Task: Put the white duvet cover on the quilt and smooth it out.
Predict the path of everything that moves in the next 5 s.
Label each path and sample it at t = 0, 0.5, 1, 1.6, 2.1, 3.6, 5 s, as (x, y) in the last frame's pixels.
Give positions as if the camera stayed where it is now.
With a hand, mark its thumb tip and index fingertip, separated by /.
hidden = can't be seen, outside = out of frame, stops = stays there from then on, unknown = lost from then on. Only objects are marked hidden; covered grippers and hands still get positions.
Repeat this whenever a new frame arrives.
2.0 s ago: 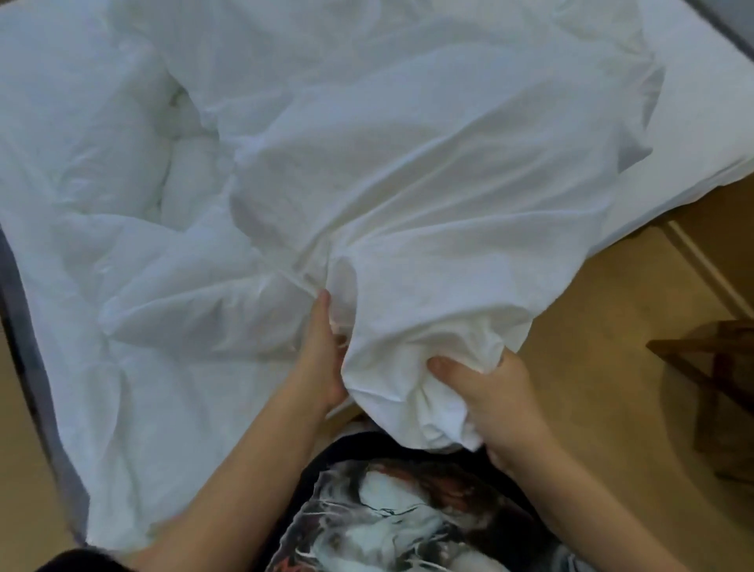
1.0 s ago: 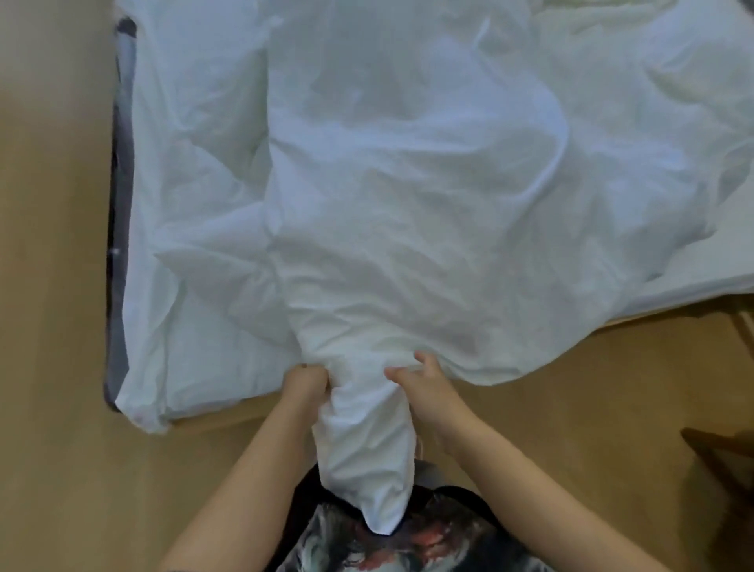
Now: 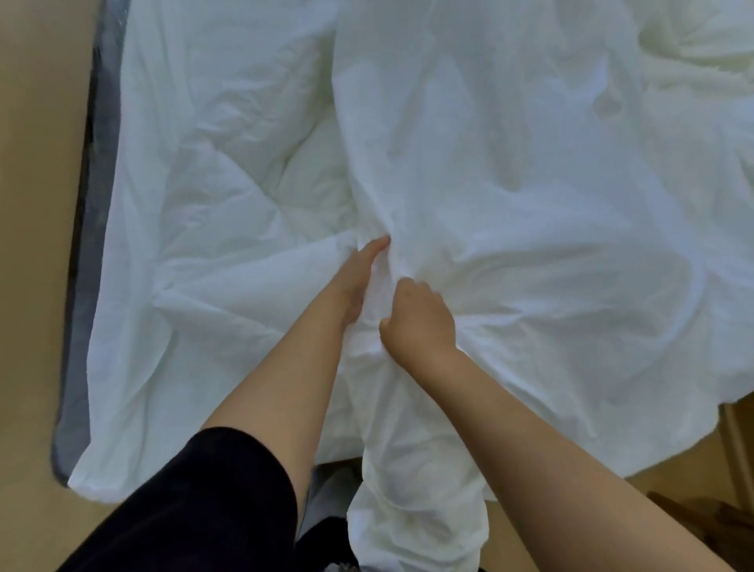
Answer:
white duvet cover: (530, 224) (432, 192) (417, 203) (495, 179) (579, 162) outside (608, 55)
white padded quilt: (259, 212) (259, 212) (259, 212) (277, 146) (394, 177) outside (691, 186)
left hand: (391, 237)/(399, 249) (125, 263)/(131, 270) (199, 269)/(201, 272) (358, 206)/(351, 213) (437, 177)/(409, 135) outside (528, 187)/(495, 213)
right hand: (391, 313)/(398, 297) (352, 281)/(348, 282) (294, 318)/(306, 310) (373, 249)/(387, 231) (498, 258)/(521, 216) outside (535, 180)/(520, 145)

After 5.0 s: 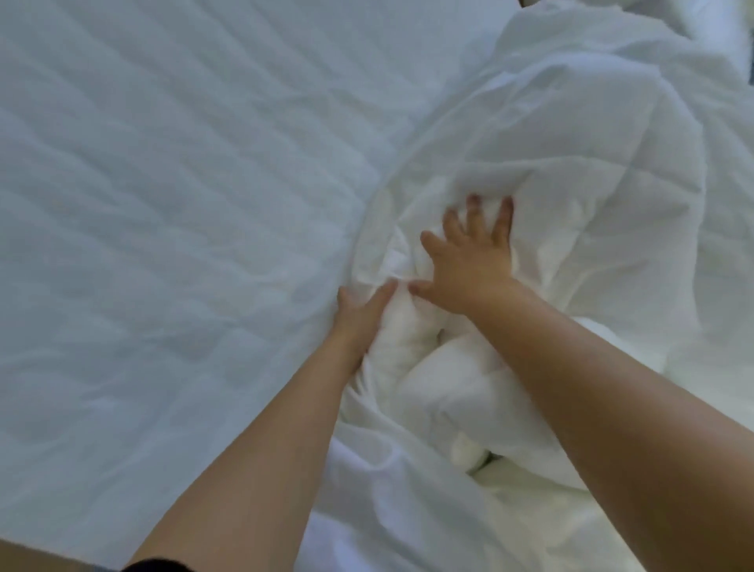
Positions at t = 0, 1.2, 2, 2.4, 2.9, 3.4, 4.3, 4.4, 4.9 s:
white duvet cover: (565, 200) (660, 201) (141, 270) (15, 47) (90, 242) (649, 546) outside (513, 504) (294, 162)
white padded quilt: (507, 436) (507, 436) (507, 436) (507, 436) (507, 436) (507, 436) hidden hidden outside
left hand: (394, 279)/(354, 284) (250, 240)/(252, 239) (76, 152)/(39, 174) outside outside (711, 437)/(629, 327) unknown
right hand: (405, 276)/(422, 227) (411, 84)/(429, 75) (207, 59)/(200, 6) outside outside/(52, 70) (731, 427)/outside unknown

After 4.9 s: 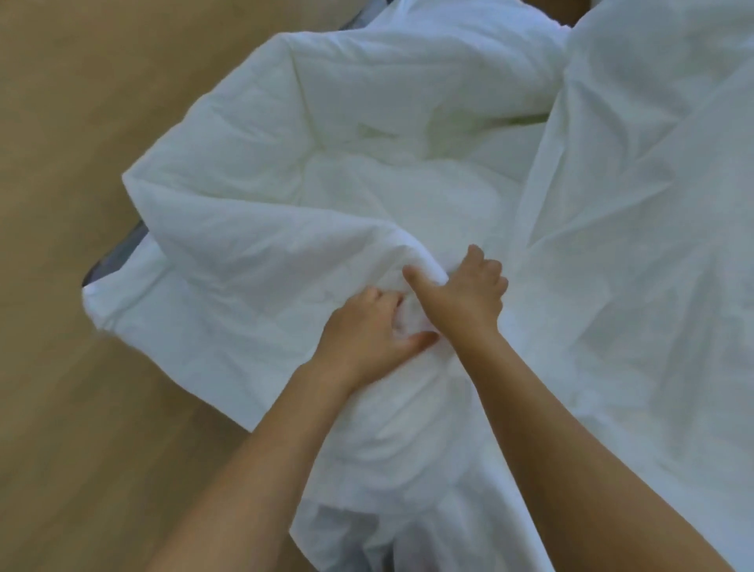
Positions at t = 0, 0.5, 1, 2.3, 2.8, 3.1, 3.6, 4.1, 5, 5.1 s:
white duvet cover: (624, 271) (430, 153) (576, 276) outside outside outside outside outside outside outside
white padded quilt: (330, 177) (234, 141) (234, 141) hidden hidden hidden hidden hidden hidden hidden
left hand: (436, 327)/(403, 297) (208, 172)/(216, 175) (393, 291)/(379, 255) outside outside outside outside outside outside outside
right hand: (408, 262)/(471, 244) (273, 106)/(301, 72) (410, 306)/(404, 286) outside outside outside outside outside outside outside

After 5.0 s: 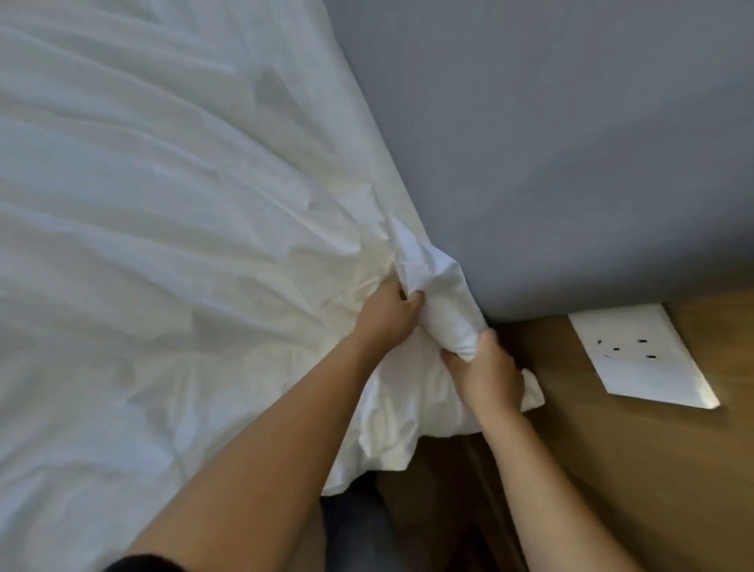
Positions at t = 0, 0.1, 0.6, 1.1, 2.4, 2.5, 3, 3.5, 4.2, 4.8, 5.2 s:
white duvet cover: (200, 259) (206, 266) (198, 291) (99, 303) outside outside outside outside outside outside outside
left hand: (420, 288)/(416, 288) (416, 303)/(407, 295) (320, 279)/(296, 285) (138, 325)/(138, 316) outside outside outside outside outside outside outside
right hand: (445, 342)/(473, 339) (438, 341)/(467, 332) (350, 334)/(378, 296) (225, 364)/(234, 382) outside outside outside outside outside outside outside

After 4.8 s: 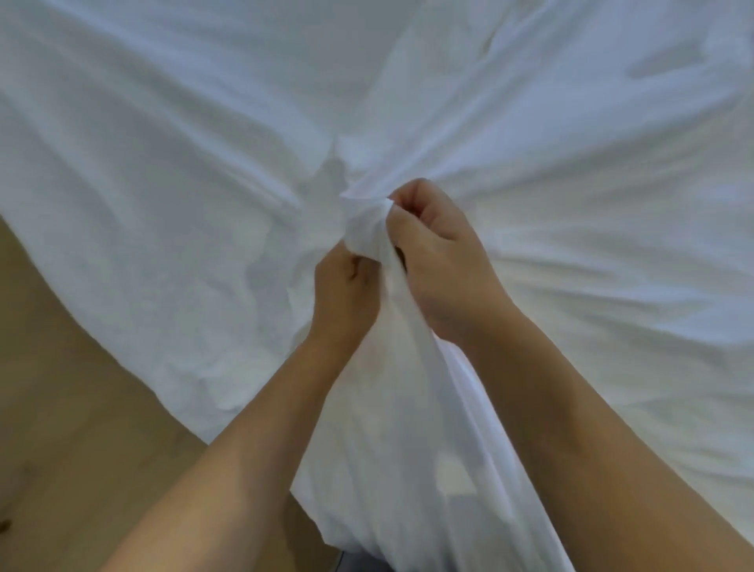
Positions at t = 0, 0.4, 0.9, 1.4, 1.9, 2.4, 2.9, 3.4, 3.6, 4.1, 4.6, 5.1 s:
white duvet cover: (401, 236) (402, 237) (551, 291) (721, 308) outside outside outside outside outside outside outside outside
left hand: (370, 242)/(380, 266) (259, 265)/(242, 249) (622, 377)/(612, 303) outside outside outside outside outside outside outside outside outside
right hand: (381, 211)/(385, 226) (505, 299)/(514, 276) (679, 387)/(692, 355) outside outside outside outside outside outside outside outside outside

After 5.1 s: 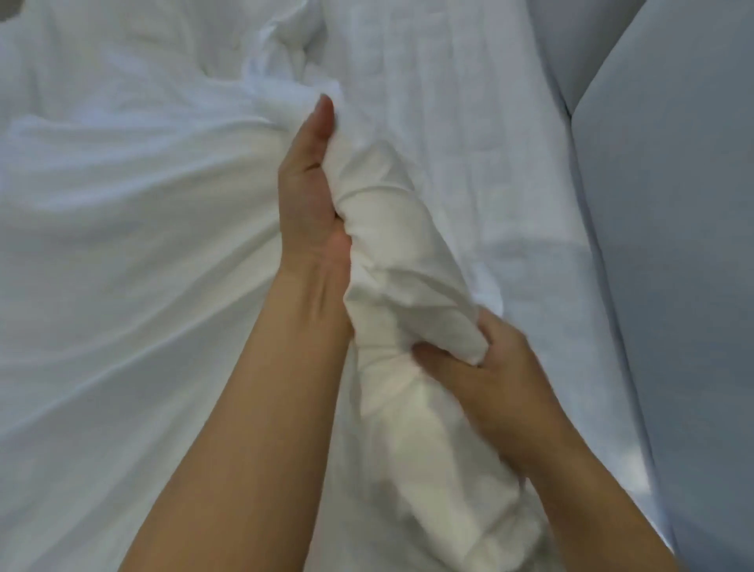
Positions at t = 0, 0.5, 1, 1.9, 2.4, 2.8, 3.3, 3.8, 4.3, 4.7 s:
white duvet cover: (212, 295) (339, 247) (318, 247) (295, 246) (312, 268) (369, 277) (406, 351) (437, 460) (445, 512) (447, 565)
left hand: (342, 104)/(381, 112) (476, 257)/(468, 276) (390, 266)/(387, 256) (321, 272)/(304, 251) (367, 185)/(353, 196) (324, 237)/(315, 245) (542, 412)/(527, 366) outside outside (611, 571)/(556, 488)
right hand: (404, 346)/(428, 328) (545, 357)/(555, 347) (486, 255)/(513, 221) (472, 235)/(507, 222) (515, 188)/(532, 201) (530, 293)/(556, 290) (572, 515)/(629, 488) outside outside outside

